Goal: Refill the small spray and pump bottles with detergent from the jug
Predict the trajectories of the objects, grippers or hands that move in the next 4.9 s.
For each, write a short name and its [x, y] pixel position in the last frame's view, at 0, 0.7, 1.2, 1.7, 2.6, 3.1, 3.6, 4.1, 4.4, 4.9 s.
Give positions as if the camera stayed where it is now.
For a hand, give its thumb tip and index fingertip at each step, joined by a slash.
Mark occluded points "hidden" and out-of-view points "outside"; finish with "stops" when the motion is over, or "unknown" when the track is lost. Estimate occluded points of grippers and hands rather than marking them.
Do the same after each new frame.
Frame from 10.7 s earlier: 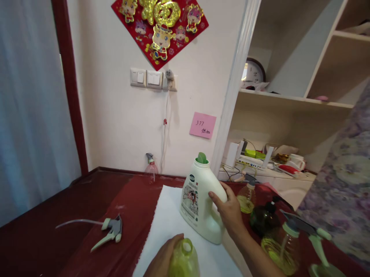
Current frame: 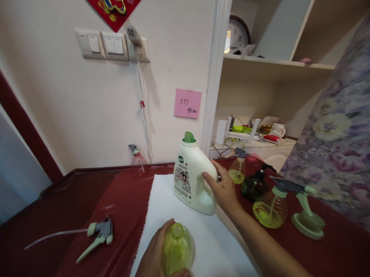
white detergent jug with green spout: [194, 177] [202, 175] stops
translucent yellow spray bottle body: [177, 249] [179, 249] [177, 249] [177, 249] [176, 250] [178, 248] [180, 249] [187, 248] [184, 255] [181, 255]
grey and pale green trigger spray head with tube: [102, 232] [102, 232] [102, 234] [80, 180] hidden hidden [161, 227] [166, 225] [166, 228] [168, 231]
left hand: [183, 270]/[171, 222] [129, 217]/[135, 200] [91, 235]/[108, 226] [102, 183]/[99, 168] unknown
right hand: [206, 172]/[212, 161] outside/[180, 220] outside/[178, 221] outside/[177, 220] outside/[176, 220] outside/[176, 218] outside/[176, 219] [180, 267]/[187, 209] [182, 225]/[166, 215] [180, 232]/[179, 233]

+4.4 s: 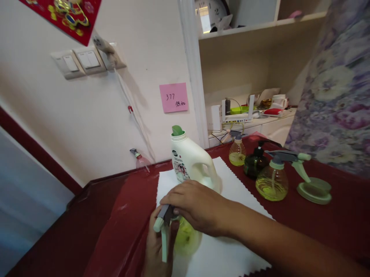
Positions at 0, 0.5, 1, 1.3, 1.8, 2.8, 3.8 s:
grey and pale green trigger spray head with tube: [165, 216] [165, 218] [167, 212] [167, 211] [167, 210] [168, 208] [168, 208]
left hand: [177, 221]/[169, 206] [184, 225]/[185, 216] [186, 225]/[179, 207] [187, 216]/[183, 202] [186, 218]/[183, 204] [186, 217]/[184, 207] [183, 216]/[186, 211]
right hand: [177, 212]/[162, 205] [176, 217]/[176, 218] [179, 214]/[179, 216] [179, 213]/[177, 213] [179, 213]/[178, 213] [180, 211]/[178, 210] [180, 210]/[179, 209]

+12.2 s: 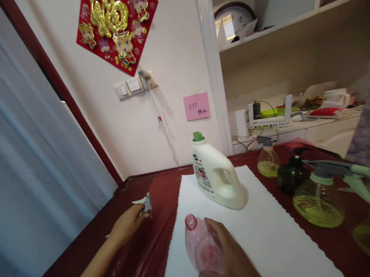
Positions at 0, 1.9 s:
translucent pink spray bottle body: [203, 248] [192, 217]
grey and pale green trigger spray head with tube: [145, 204] [143, 215]
left hand: [147, 212]/[146, 215] [191, 230]/[188, 202]
right hand: [210, 272]/[205, 222] [223, 175]/[234, 158]

